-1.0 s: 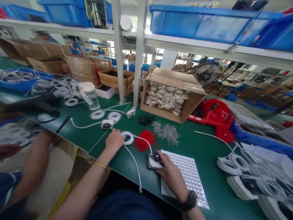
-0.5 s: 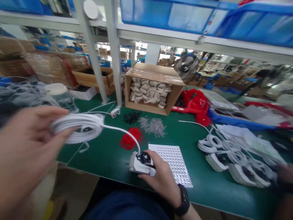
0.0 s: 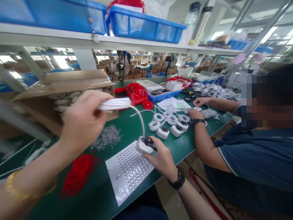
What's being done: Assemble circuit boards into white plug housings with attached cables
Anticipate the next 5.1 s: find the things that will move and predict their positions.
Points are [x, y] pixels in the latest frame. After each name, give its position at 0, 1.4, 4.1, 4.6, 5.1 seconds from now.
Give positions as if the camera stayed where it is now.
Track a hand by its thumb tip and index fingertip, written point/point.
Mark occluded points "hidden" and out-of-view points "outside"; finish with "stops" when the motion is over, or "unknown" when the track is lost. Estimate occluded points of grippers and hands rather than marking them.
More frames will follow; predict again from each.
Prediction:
white plug housing with coiled cable: [145, 145] [167, 130] [159, 132] stops
white plug housing with circuit board and coiled cable: outside outside hidden outside [78, 208]
black tweezers: [152, 146] [183, 123] outside [81, 199] [86, 199]
left hand: [116, 107]/[123, 99] [170, 134]/[163, 129] unknown
right hand: [146, 154]/[148, 138] [181, 123]/[181, 122] outside outside/[75, 210] [71, 213]/[81, 204]

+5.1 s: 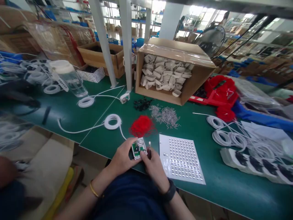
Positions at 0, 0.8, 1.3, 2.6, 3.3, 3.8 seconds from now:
white plug housing with circuit board and coiled cable: [139, 149] [139, 152] [141, 151] [143, 143] stops
black tweezers: [149, 150] [169, 126] [182, 110] [203, 119] [142, 141] [147, 131]
left hand: [140, 156]/[137, 140] [140, 156]/[142, 141] [142, 158]/[140, 139] [145, 153]/[140, 133] [144, 153]/[141, 136] [144, 156]/[141, 136]
right hand: [141, 151]/[144, 149] [155, 125]/[152, 122] [170, 113]/[171, 115] [198, 122]/[199, 123] [143, 142]/[141, 143] [146, 134]/[145, 135]

